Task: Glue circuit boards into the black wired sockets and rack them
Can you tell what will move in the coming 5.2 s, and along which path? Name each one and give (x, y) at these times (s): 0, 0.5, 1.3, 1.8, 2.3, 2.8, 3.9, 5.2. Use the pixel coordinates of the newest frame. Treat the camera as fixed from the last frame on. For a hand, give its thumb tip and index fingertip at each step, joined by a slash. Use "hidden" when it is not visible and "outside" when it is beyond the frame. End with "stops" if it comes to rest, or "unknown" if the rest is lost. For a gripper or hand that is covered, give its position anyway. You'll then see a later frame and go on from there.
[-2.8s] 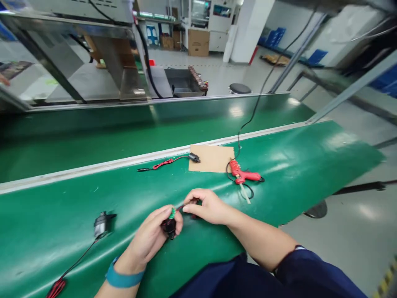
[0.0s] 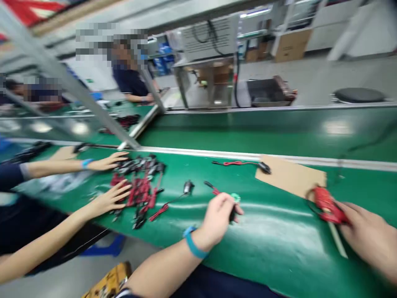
red hot glue gun: hidden hidden (287, 192) (275, 193) (274, 191) (274, 192) (276, 195) (272, 203)
black wired socket with green circuit board: (233, 209) (242, 199) (245, 187) (246, 188) stops
left hand: (235, 197)/(236, 208) (244, 187)/(244, 195) (246, 179)/(248, 189) (245, 182)/(250, 190) (245, 182)/(250, 192) (245, 183)/(250, 193) (245, 188)/(249, 194) (245, 189)/(249, 194)

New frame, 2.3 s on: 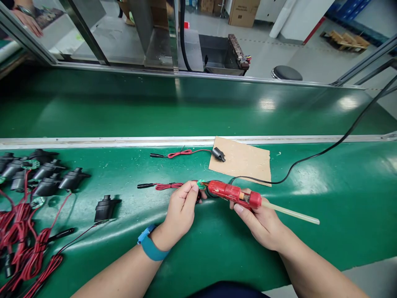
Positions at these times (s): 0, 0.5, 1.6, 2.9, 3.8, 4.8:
red hot glue gun: (233, 194) (232, 193) (234, 196) (230, 209) (262, 183) (262, 183)
black wired socket with green circuit board: (200, 193) (200, 193) (202, 192) (203, 192) (162, 263) outside
left hand: (199, 185)/(206, 195) (199, 187)/(205, 197) (200, 192)/(205, 197) (200, 193)/(205, 199) (157, 250)/(171, 266) outside/(164, 256)
right hand: (237, 208)/(230, 208) (236, 207)/(233, 212) (239, 209)/(240, 215) (239, 221)/(232, 210) (234, 223)/(225, 202) outside

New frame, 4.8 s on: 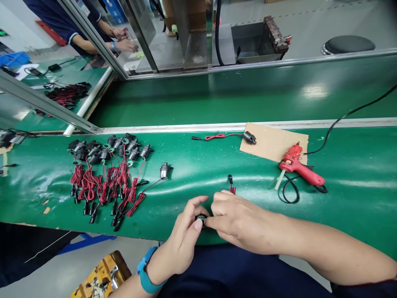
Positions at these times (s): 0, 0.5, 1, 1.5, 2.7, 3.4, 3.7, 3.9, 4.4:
black wired socket with green circuit board: (202, 220) (200, 218) (201, 218) (200, 218) (205, 212) (192, 202) (181, 206) (178, 213) (171, 218)
left hand: (199, 219)/(206, 200) (200, 226)/(202, 199) (204, 226)/(207, 204) (203, 221)/(207, 203) (214, 212)/(213, 210) (199, 202)/(196, 197) (187, 202)/(186, 200) (184, 210)/(184, 209) (182, 218)/(180, 216)
right hand: (213, 226)/(216, 232) (210, 225)/(212, 228) (213, 227)/(213, 231) (214, 224)/(210, 226) (204, 220)/(204, 214) (210, 208)/(209, 215) (214, 189)/(212, 192) (211, 198)/(208, 198) outside/(184, 279)

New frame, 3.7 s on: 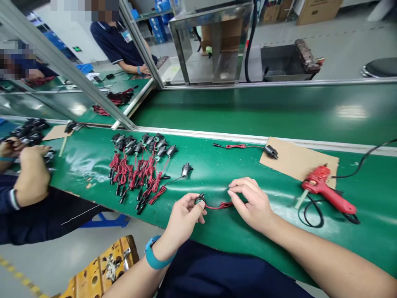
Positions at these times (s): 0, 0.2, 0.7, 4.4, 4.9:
black wired socket with green circuit board: (200, 202) (196, 208) (188, 212) hidden hidden
black wired socket with green circuit board: (186, 171) (186, 171) (186, 171) (186, 171) (198, 174)
left hand: (206, 200)/(203, 199) (203, 207)/(201, 206) (199, 214)/(197, 212) (160, 194)/(167, 181) unknown
right hand: (233, 193)/(231, 195) (228, 201)/(226, 200) outside/(198, 267) (236, 228)/(233, 232) unknown

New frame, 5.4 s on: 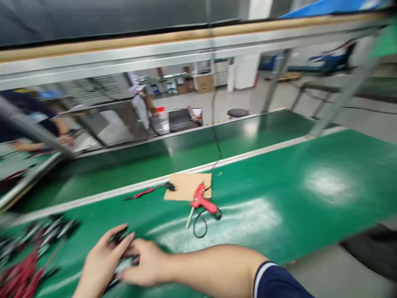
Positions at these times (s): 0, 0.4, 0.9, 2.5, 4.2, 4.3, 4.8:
black wired socket with green circuit board: (119, 242) (129, 250) (134, 249) (140, 241) (51, 281) (45, 278) (154, 235)
left hand: (134, 233)/(127, 229) (119, 239)/(134, 240) (132, 252)/(143, 238) (146, 250)/(149, 237) (36, 267)/(60, 270) (26, 268)/(51, 275) (158, 222)/(154, 233)
right hand: (114, 283)/(117, 254) (120, 269)/(126, 268) (127, 264)/(131, 272) (145, 253)/(146, 251) unknown

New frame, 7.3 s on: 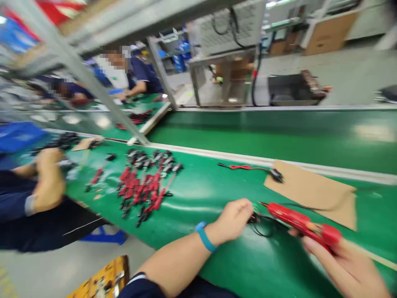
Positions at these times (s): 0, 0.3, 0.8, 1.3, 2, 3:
red hot glue gun: (303, 224) (294, 224) (295, 229) stops
right hand: (300, 239)/(292, 233) (303, 242)/(296, 239) (306, 246)/(298, 243) (304, 247)/(300, 248) (303, 247)/(302, 248) (304, 248)/(304, 248)

